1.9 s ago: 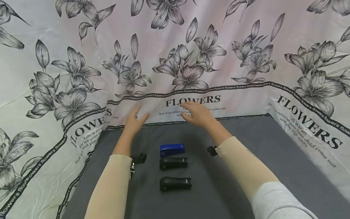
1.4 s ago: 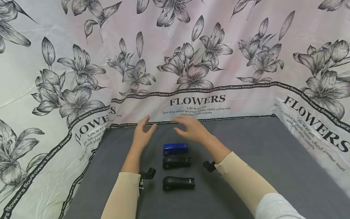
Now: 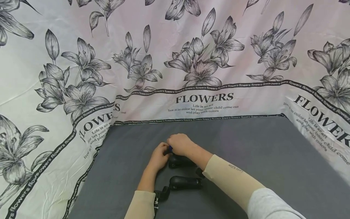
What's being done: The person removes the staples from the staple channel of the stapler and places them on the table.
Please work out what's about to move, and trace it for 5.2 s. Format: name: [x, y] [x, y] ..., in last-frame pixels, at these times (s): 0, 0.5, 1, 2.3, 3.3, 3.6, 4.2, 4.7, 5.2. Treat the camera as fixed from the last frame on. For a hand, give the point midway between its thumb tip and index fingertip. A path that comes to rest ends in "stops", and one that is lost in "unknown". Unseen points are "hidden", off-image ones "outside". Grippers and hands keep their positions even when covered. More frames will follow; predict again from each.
blue stapler: [170, 149] [171, 147] [182, 148] [190, 148] [190, 149] [189, 149] [183, 149] stops
right hand: [174, 147] [175, 145] [181, 138] [216, 139] [208, 137] [198, 140] [187, 147] [187, 148] [185, 146]

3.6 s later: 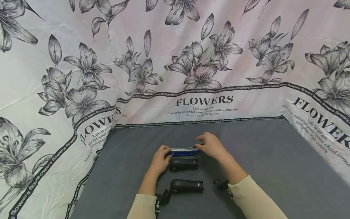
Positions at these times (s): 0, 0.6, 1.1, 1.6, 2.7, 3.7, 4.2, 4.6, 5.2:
blue stapler: [189, 151] [184, 152] [183, 152] [181, 153] [189, 151] stops
short staple strip: [185, 149] [185, 149] [184, 150] [181, 149] [198, 140] [224, 139] [224, 148] stops
right hand: [198, 143] [187, 150] [187, 151] [185, 148] [203, 139] [228, 138] [229, 147] [228, 149] [228, 142]

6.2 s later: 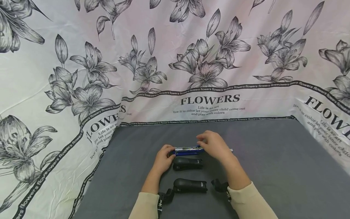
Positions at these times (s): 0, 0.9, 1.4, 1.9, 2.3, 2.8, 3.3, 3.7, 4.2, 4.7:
blue stapler: [192, 151] [184, 152] [184, 152] [182, 154] [183, 153] [195, 151] [197, 150] [197, 150] [200, 151] [202, 152]
silver staple strip: [179, 148] [179, 149] [179, 149] [177, 149] [178, 147] [188, 142] [203, 137] [221, 132] [239, 133] [246, 144]
right hand: [200, 140] [185, 150] [185, 150] [181, 147] [183, 145] [194, 141] [210, 135] [227, 131] [244, 132] [250, 143]

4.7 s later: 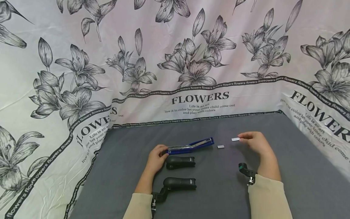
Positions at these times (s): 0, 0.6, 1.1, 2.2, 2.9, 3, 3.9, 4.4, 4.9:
black stapler: [180, 162] [180, 162] [180, 162] [180, 162] [172, 163] [173, 162] [185, 163] [189, 162] [189, 162]
silver staple strip: [236, 139] [232, 145] stops
left hand: [172, 150] [171, 150] [169, 161] [174, 165] stops
right hand: [240, 138] [238, 145] [237, 140] [181, 151] [174, 160] [174, 158] [196, 145] [212, 147] [212, 145]

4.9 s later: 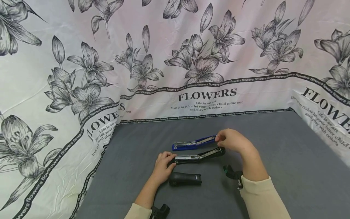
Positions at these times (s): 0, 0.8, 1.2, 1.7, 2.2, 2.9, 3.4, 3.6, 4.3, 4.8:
silver staple strip: [187, 157] [187, 157] [187, 157] [185, 156] [187, 155] [209, 138] [227, 139] [230, 144] [229, 154] [229, 155]
right hand: [218, 142] [196, 159] [196, 160] [191, 156] [192, 153] [215, 137] [232, 139] [235, 144] [235, 154] [234, 141]

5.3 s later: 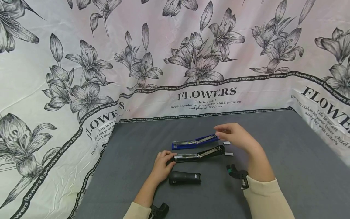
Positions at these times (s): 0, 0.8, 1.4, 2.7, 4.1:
black stapler: [195, 158] [182, 160] [182, 160] [194, 158] [196, 157]
silver staple strip: [178, 156] [178, 156] [178, 156] [197, 136] [241, 152]
right hand: [217, 131] [185, 159] [182, 156] [203, 135] [247, 151]

